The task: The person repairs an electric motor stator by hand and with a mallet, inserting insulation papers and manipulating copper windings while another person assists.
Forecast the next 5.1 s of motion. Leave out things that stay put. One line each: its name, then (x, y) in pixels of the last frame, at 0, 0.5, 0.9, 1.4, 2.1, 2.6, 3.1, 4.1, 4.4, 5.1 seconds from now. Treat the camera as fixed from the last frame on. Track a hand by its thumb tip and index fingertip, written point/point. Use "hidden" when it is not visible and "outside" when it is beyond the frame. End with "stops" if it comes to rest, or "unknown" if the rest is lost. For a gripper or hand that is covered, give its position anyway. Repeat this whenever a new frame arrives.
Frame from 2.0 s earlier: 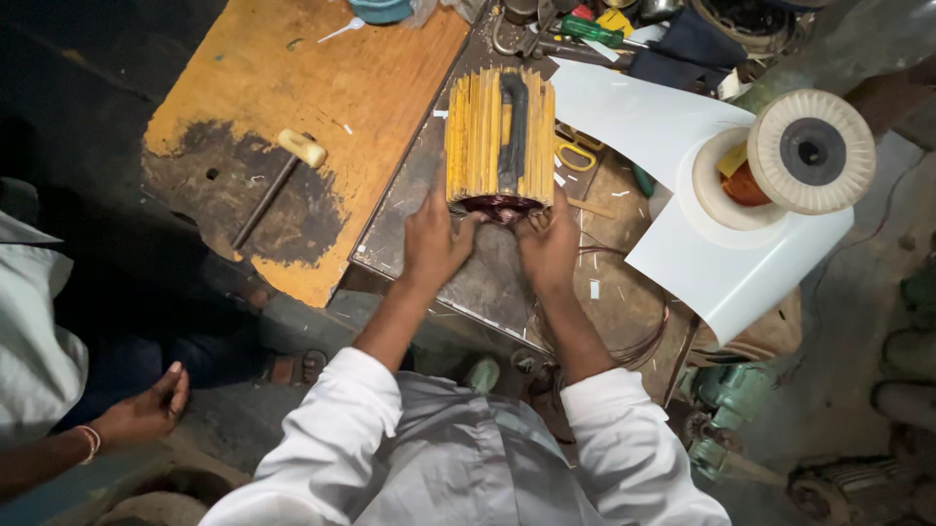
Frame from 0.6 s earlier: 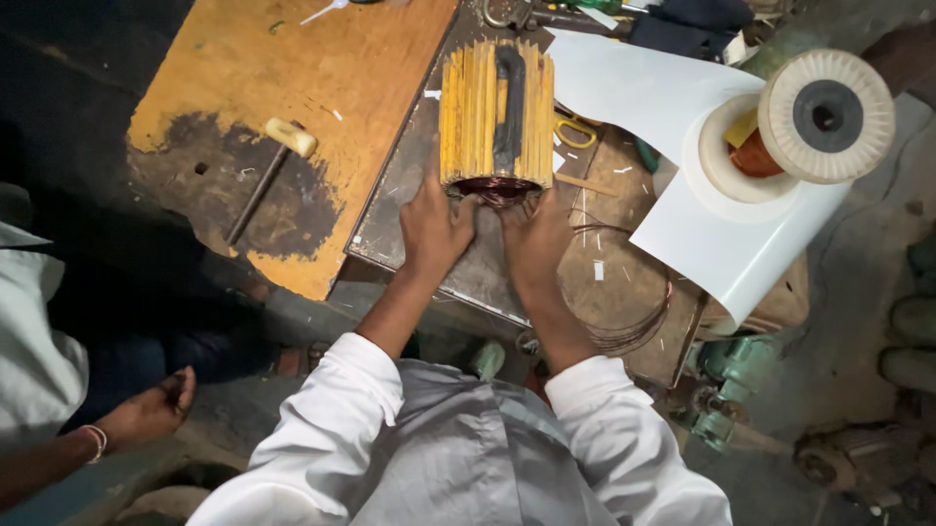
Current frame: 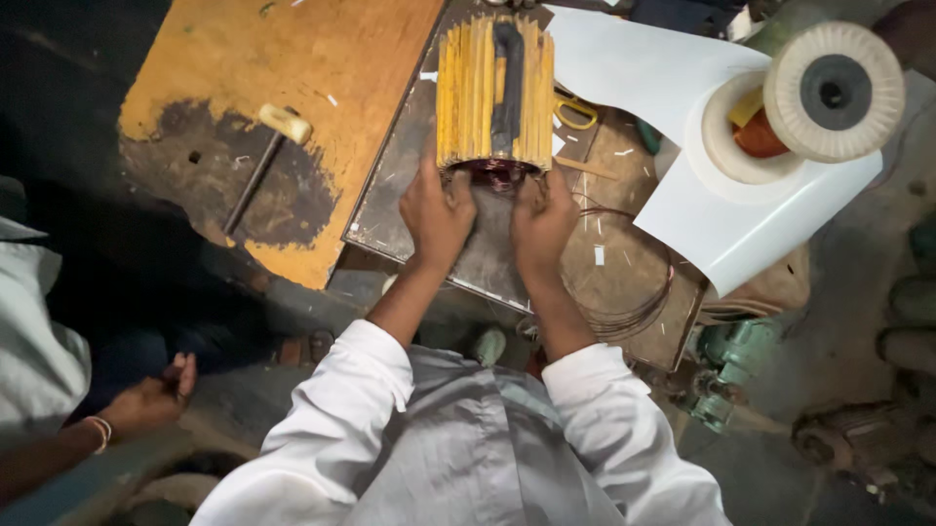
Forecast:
yellow finned motor stator: (494, 96) (490, 121) (494, 109) (495, 108) (493, 111) (488, 98) (498, 111) (494, 109) (483, 109) (486, 105)
left hand: (463, 173)/(433, 130) (481, 238)/(489, 196) (478, 209)/(473, 181) (485, 204)/(463, 190) (482, 206)/(456, 197) (476, 199)/(456, 175) (486, 184)/(433, 118) (464, 181)/(432, 133) (461, 182)/(428, 140) (483, 181)/(427, 137)
right hand: (527, 180)/(534, 163) (511, 244)/(516, 197) (531, 225)/(508, 192) (519, 205)/(510, 182) (525, 211)/(516, 193) (520, 204)/(529, 186) (494, 191)/(533, 141) (528, 175)/(543, 149) (524, 174)/(526, 154) (501, 183)/(524, 153)

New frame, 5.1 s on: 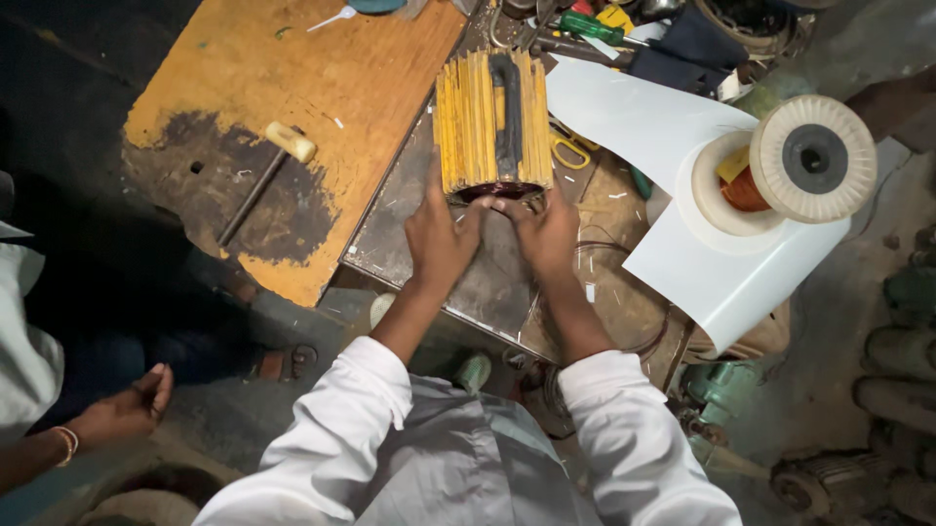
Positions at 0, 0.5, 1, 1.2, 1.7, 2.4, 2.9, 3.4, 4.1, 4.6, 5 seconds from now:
left hand: (485, 199)/(432, 152) (465, 194)/(431, 151) (464, 191)/(428, 147) (472, 191)/(427, 148) (466, 187)/(431, 141) (457, 178)/(435, 149) (469, 187)/(426, 138) (471, 187)/(432, 136) (462, 210)/(467, 209) (463, 216)/(467, 215) (465, 197)/(427, 158)
right hand: (502, 202)/(527, 173) (501, 197)/(527, 167) (509, 194)/(533, 168) (500, 199)/(527, 183) (500, 191)/(517, 168) (522, 183)/(533, 165) (501, 189)/(532, 140) (498, 186)/(547, 127) (459, 251)/(464, 248) (483, 293)/(491, 270) (536, 208)/(583, 174)

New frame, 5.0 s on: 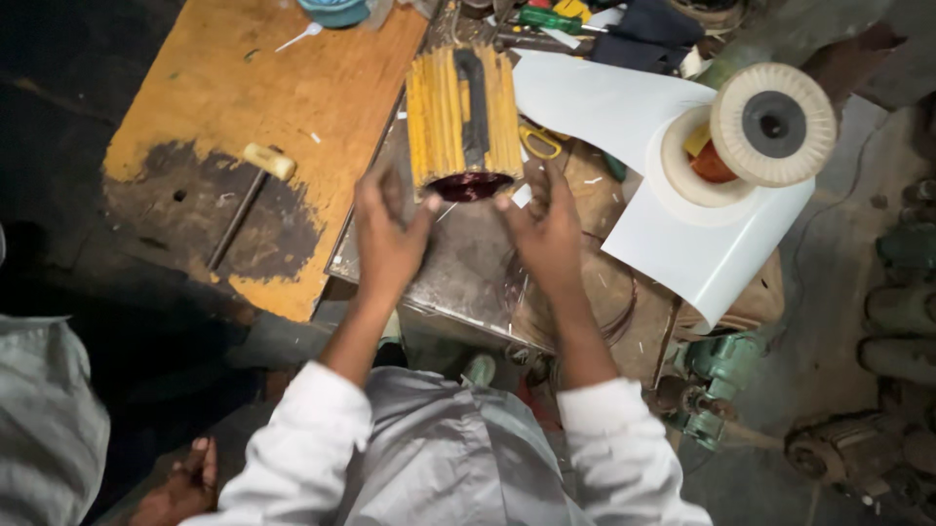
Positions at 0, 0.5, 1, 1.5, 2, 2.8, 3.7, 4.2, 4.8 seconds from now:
yellow finned motor stator: (464, 123) (449, 95) (452, 98) (463, 112) (464, 117) (464, 109) (478, 116) (475, 107) (475, 107)
left hand: (433, 200)/(390, 168) (434, 170)/(397, 120) (450, 169)/(397, 111) (449, 173)/(397, 120) (464, 191)/(406, 131) (472, 187)/(409, 125) (467, 184)/(422, 128) (390, 171)/(371, 139) (329, 11)/outside
right hand: (502, 200)/(542, 162) (472, 168)/(494, 129) (565, 205)/(569, 190) (524, 193)/(542, 155) (487, 189)/(502, 161) (498, 174)/(512, 155) (498, 188)/(519, 171) (545, 233)/(590, 177) (638, 310)/(641, 271)

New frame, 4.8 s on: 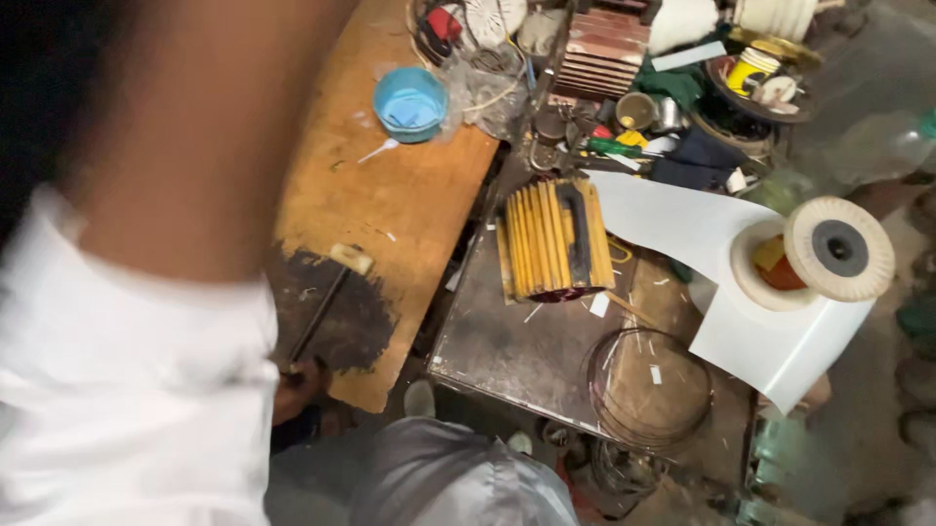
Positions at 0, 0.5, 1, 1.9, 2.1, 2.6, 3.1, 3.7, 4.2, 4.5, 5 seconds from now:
yellow finned motor stator: (557, 240) (557, 240) (547, 255) (537, 251) (539, 250) (542, 253) (543, 252) (543, 257) (542, 256) (529, 252) (532, 253)
thin white insulation strip: (534, 311) (534, 311) (534, 311) (534, 311) (534, 311) (534, 311) (534, 311) (544, 351) (586, 322) stops
flat wooden stick: (630, 310) (630, 310) (630, 310) (630, 310) (602, 316) hidden hidden (629, 306) stops
left hand: (477, 202)/(496, 155) (519, 332)/(488, 273) (503, 308)/(481, 255) (508, 306)/(482, 266) (510, 307)/(479, 258) (519, 312)/(484, 258) (516, 314)/(483, 258) (500, 323)/(485, 261) (519, 320)/(480, 264) (499, 309)/(473, 263) (501, 310)/(476, 264)
right hand: (694, 442)/(691, 401) (613, 394)/(619, 367) (563, 305)/(581, 271) (679, 342)/(720, 309) (610, 330)/(616, 311) (604, 320)/(601, 311) (588, 316)/(602, 291) (546, 389)/(546, 357) (578, 343)/(612, 310) (555, 304)/(573, 279) (550, 307)/(569, 280)

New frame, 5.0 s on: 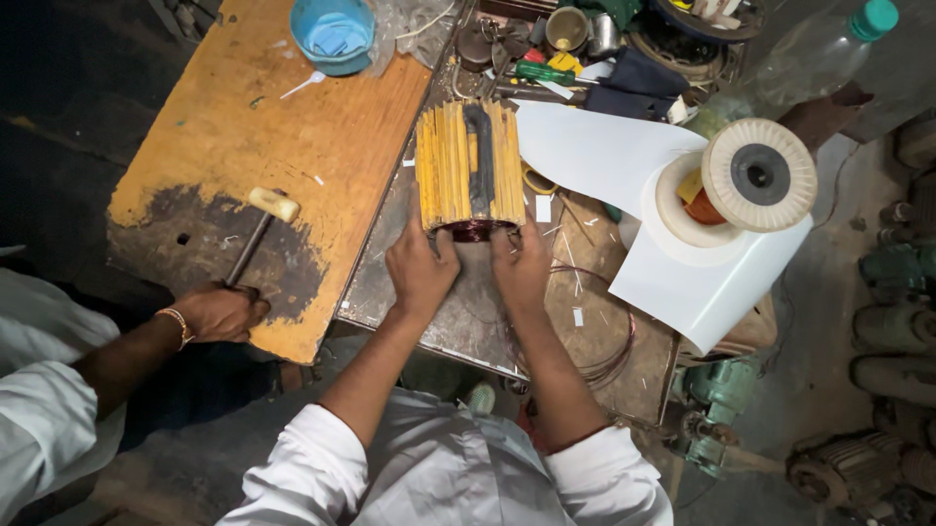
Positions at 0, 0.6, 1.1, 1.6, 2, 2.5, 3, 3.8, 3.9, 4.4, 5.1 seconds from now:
large white insulation sheet: (645, 193) (645, 193) (645, 193) (645, 193) (645, 193) (645, 193) (645, 193) (645, 193) (649, 184) (645, 167) (646, 175)
left hand: (443, 232)/(409, 184) (445, 233)/(410, 186) (446, 232)/(417, 183) (471, 303)/(468, 273) (484, 336)/(486, 326) (475, 370)/(476, 356) (525, 336)/(523, 316) (499, 362)/(505, 340) (497, 366)/(504, 344) stops
right hand: (494, 227)/(514, 197) (493, 236)/(512, 197) (523, 339)/(543, 302) (560, 363)/(583, 333) (534, 357)/(540, 333) (526, 342)/(521, 303) (538, 372)/(544, 351) (570, 192)/(580, 172) (574, 174)/(587, 161) (579, 178)/(603, 168) (580, 204)/(600, 177)

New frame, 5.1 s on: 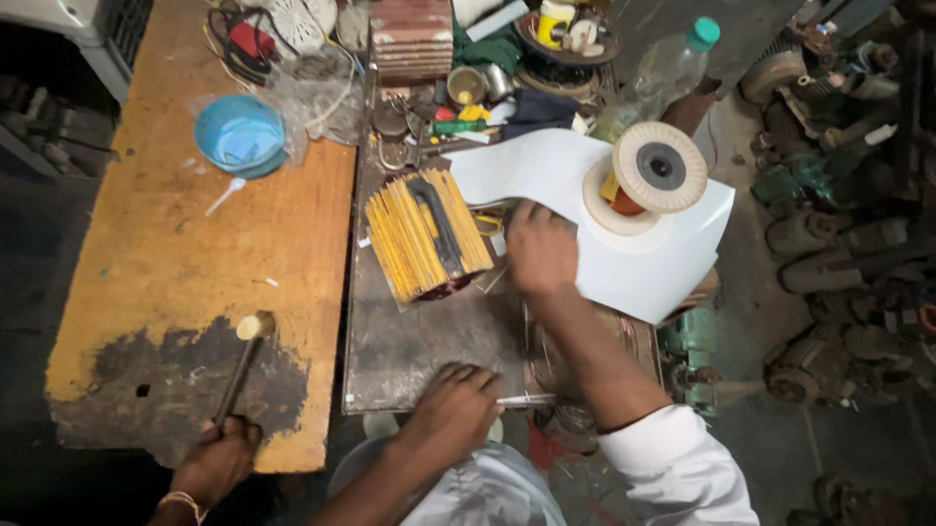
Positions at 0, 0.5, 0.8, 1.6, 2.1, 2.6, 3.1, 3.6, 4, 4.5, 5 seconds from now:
green-handled snips: hidden (518, 207) (526, 194) (515, 76) (496, 135) (474, 146) (511, 116) (746, 290) (714, 411) (570, 419) (634, 430)
dark cloth strip: hidden (538, 244) (547, 230) (538, 158) (567, 158) (510, 306) stops
large white insulation sheet: (576, 193) (586, 221) stops
left hand: (496, 407)/(498, 387) (493, 401)/(496, 385) (497, 400)/(498, 387) (509, 407)/(506, 393) (503, 412)/(501, 396) (502, 420)/(501, 394) (446, 425)/(446, 405) (429, 386)/(410, 359) (502, 403)/(487, 373) (516, 458)/(522, 422) (441, 421)/(458, 381)
right hand: (524, 231)/(533, 203) (539, 202)/(543, 182) (542, 190)/(555, 168) (548, 80)/(609, 29) (576, 31)/(580, 35) (488, 138)/(505, 149) (500, 126)/(506, 142) (812, 324)/(774, 315) (720, 432)/(693, 417) (566, 440)/(559, 438) (638, 459)/(622, 454)

